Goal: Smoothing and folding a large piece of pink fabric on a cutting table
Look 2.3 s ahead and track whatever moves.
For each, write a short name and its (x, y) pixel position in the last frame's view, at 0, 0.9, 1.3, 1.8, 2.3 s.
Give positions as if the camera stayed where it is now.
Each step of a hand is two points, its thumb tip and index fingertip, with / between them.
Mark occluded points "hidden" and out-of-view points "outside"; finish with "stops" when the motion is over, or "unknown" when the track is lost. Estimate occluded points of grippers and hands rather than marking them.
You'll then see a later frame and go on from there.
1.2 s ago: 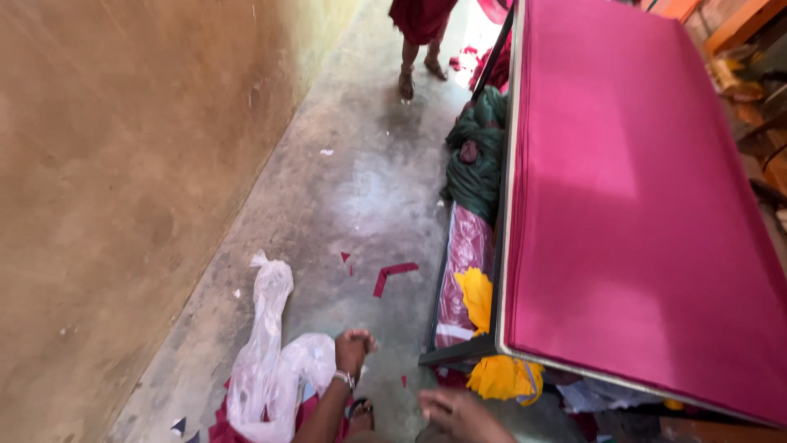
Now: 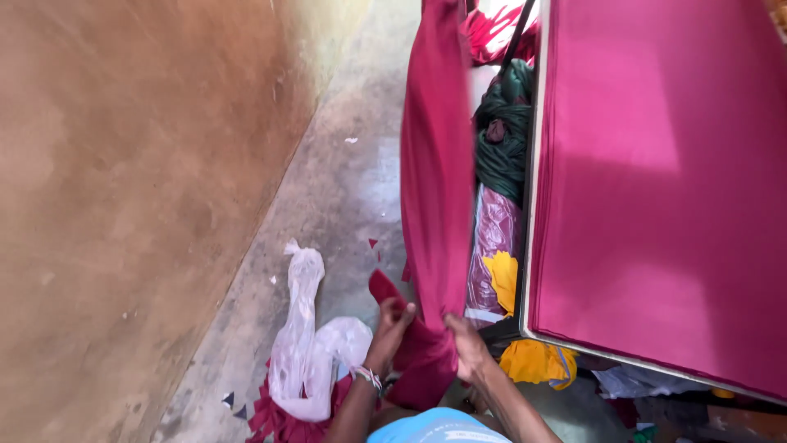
long dark pink fabric piece: (437, 197) (438, 207) (447, 217) (441, 174) (466, 208)
left hand: (411, 310)/(408, 306) (334, 240)/(348, 237) (349, 231)/(348, 245) (423, 252)/(407, 231) (429, 307)/(432, 300)
right hand: (442, 317)/(424, 313) (513, 358)/(511, 339) (518, 393)/(508, 379) (445, 392)/(454, 401) (531, 322)/(541, 309)

